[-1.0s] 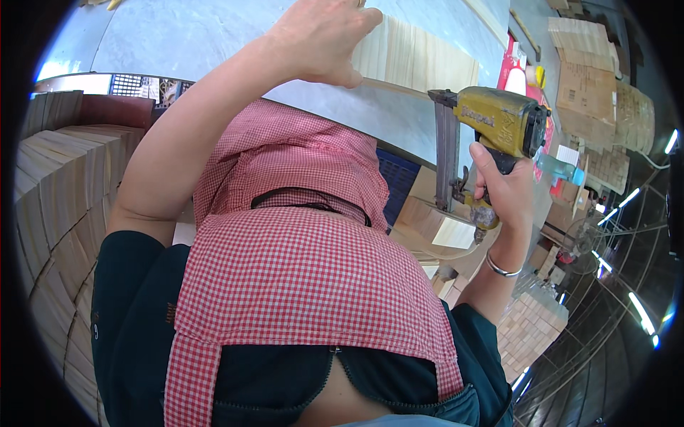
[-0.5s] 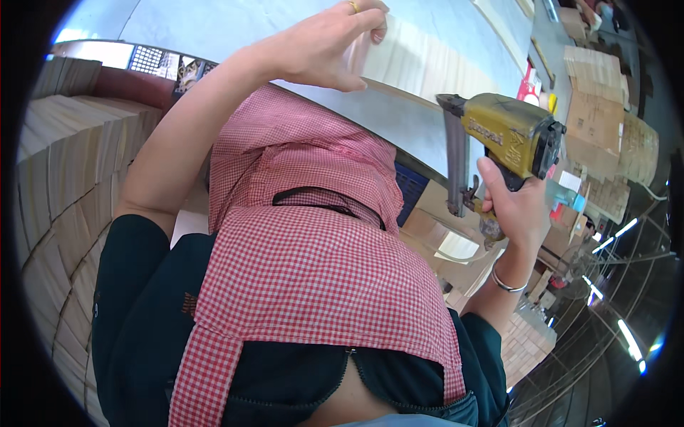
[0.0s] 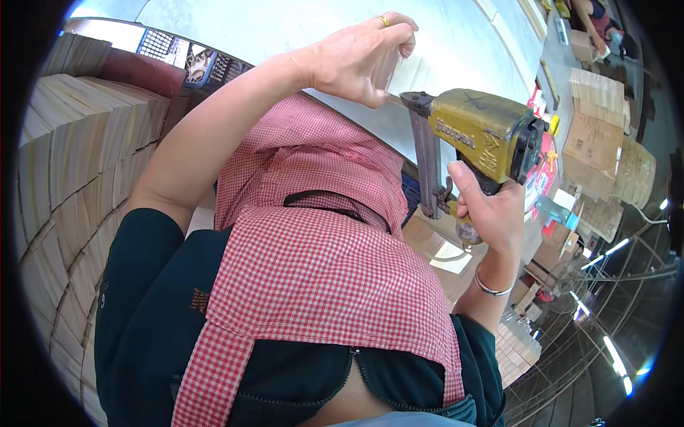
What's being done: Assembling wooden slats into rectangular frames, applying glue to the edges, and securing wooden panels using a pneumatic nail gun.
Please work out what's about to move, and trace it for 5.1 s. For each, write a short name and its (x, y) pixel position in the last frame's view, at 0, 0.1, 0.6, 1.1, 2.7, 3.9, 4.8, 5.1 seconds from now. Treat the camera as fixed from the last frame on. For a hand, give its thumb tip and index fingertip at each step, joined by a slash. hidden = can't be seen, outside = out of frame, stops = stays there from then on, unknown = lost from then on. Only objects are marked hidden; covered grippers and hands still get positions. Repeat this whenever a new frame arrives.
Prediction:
yellow pneumatic nail gun: (476, 137) (474, 132) (461, 120) (475, 147) (453, 149) (487, 141) (475, 128) (474, 127)
pale wooden frame assembly with panels: (440, 73) (437, 70) (426, 62) (395, 25) (396, 46) (370, 41) (384, 49) (383, 50)
left hand: (374, 90)/(400, 49) (372, 89)/(399, 49) (364, 85)/(388, 42) (353, 122)/(357, 83) outside (324, 35)/(343, 15) (366, 57)/(379, 38) (366, 58)/(377, 41)
right hand: (452, 162)/(463, 151) (449, 164)/(463, 149) (435, 157)/(455, 139) (453, 174)/(466, 171) (426, 174)/(439, 169) (466, 159)/(470, 162) (451, 150)/(457, 153) (447, 148)/(454, 152)

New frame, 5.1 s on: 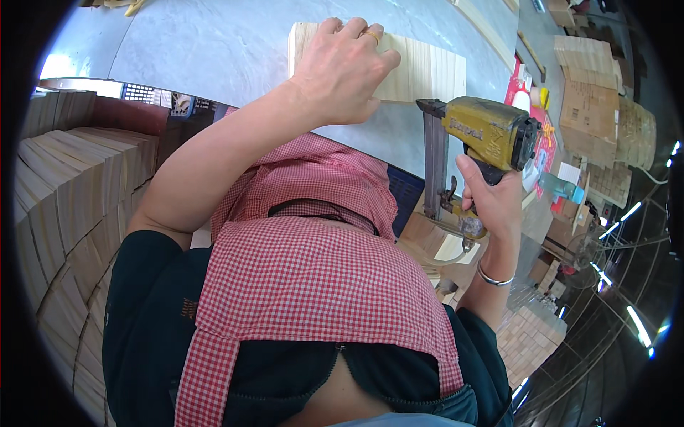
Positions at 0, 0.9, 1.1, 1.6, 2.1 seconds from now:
yellow pneumatic nail gun: (483, 132) (421, 120) (423, 124) (400, 72) (394, 58)
pale wooden frame assembly with panels: (383, 66) (378, 57) (376, 57) (360, 44) (348, 38)
left hand: (367, 77)/(376, 58) (320, 95)/(321, 10) (321, 95)/(321, 10) (323, 102)/(315, 10) (321, 102)/(309, 15)
right hand: (461, 158)/(466, 159) (394, 162)/(414, 132) (389, 164)/(411, 140) (375, 114)/(397, 107) (383, 107)/(403, 98)

